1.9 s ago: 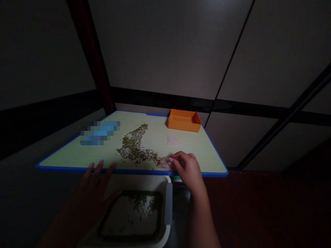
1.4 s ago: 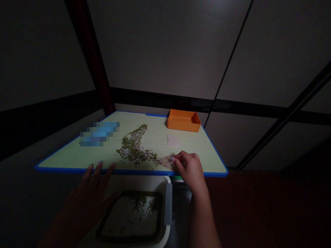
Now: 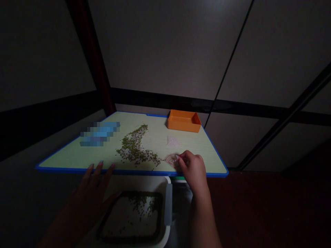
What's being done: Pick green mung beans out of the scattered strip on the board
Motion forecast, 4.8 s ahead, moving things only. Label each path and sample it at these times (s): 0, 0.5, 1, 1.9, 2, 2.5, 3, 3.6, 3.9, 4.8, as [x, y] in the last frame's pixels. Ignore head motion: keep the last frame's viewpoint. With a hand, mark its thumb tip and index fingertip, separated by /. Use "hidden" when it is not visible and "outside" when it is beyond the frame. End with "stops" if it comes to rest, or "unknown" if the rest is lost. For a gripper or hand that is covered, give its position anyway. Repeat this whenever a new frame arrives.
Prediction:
translucent pink plastic scraper: [172, 160] [171, 158] [169, 160] [170, 159] [170, 160] [169, 163] [167, 165] [165, 165] [166, 164] [171, 161]
right hand: [179, 158]/[179, 161] [178, 156]/[177, 158] [175, 157]/[174, 158] [177, 156]/[175, 156] [176, 156]/[174, 157] [176, 158]/[174, 161] [174, 161]/[173, 163] [171, 161]/[170, 162] [173, 160]/[171, 162] [178, 158]/[177, 160]

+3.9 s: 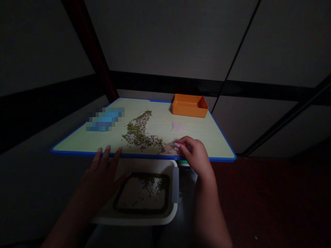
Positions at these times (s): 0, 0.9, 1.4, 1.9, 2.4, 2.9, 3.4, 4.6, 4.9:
translucent pink plastic scraper: [171, 148] [176, 146] [180, 144] [176, 144] [175, 146] [175, 145] [174, 146] [172, 148] [175, 148]
right hand: [178, 144]/[176, 146] [183, 142]/[183, 145] [187, 141]/[186, 143] [182, 140]/[181, 142] [183, 142]/[182, 145] [182, 142]/[181, 144] [181, 143]/[181, 146] stops

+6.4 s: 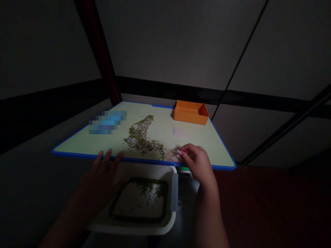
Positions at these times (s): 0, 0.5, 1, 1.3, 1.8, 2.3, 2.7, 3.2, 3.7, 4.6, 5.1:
translucent pink plastic scraper: [173, 155] [171, 156] [172, 155] [171, 155] [170, 155] [170, 155] [170, 154] [167, 155] [168, 155] [167, 155] [163, 155]
right hand: [181, 152]/[179, 153] [178, 152]/[176, 153] [180, 150]/[178, 152] [179, 151]/[177, 153] [178, 152]/[176, 153] [178, 151]/[176, 153] [177, 150]/[176, 152] [176, 152]/[174, 153] [176, 151]/[174, 153] [174, 151]/[173, 152] [171, 152]/[168, 153]

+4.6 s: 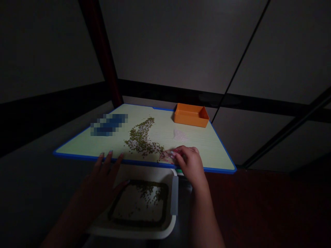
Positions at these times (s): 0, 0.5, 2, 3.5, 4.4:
translucent pink plastic scraper: [167, 157] [163, 158] [111, 131] [155, 139] [184, 150]
left hand: [127, 180]/[121, 158] [126, 179]/[122, 157] [120, 183]/[124, 158] [120, 181]/[124, 159] [121, 176]/[121, 157]
right hand: [174, 154]/[173, 154] [171, 155]/[168, 155] [114, 121]/[114, 126] [161, 122]/[155, 125] [192, 149]/[191, 146]

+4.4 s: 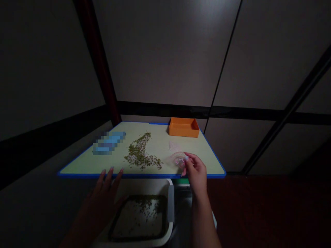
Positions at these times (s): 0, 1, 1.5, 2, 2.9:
translucent pink plastic scraper: [178, 160] [165, 175] [166, 172] [168, 170] [173, 165]
right hand: [185, 158]/[184, 155] [171, 178]/[169, 183] [173, 177]/[171, 182] [174, 174]/[169, 178] [178, 169]/[175, 171]

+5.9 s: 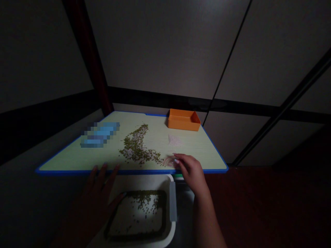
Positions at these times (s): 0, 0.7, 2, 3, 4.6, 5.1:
translucent pink plastic scraper: [170, 161] [167, 164] [169, 161] [165, 164] [165, 162] [177, 156]
right hand: [178, 161]/[171, 156] [175, 163]/[169, 158] [176, 160]/[171, 155] [174, 163]/[168, 159] [174, 161]/[169, 158] [185, 156]/[181, 152]

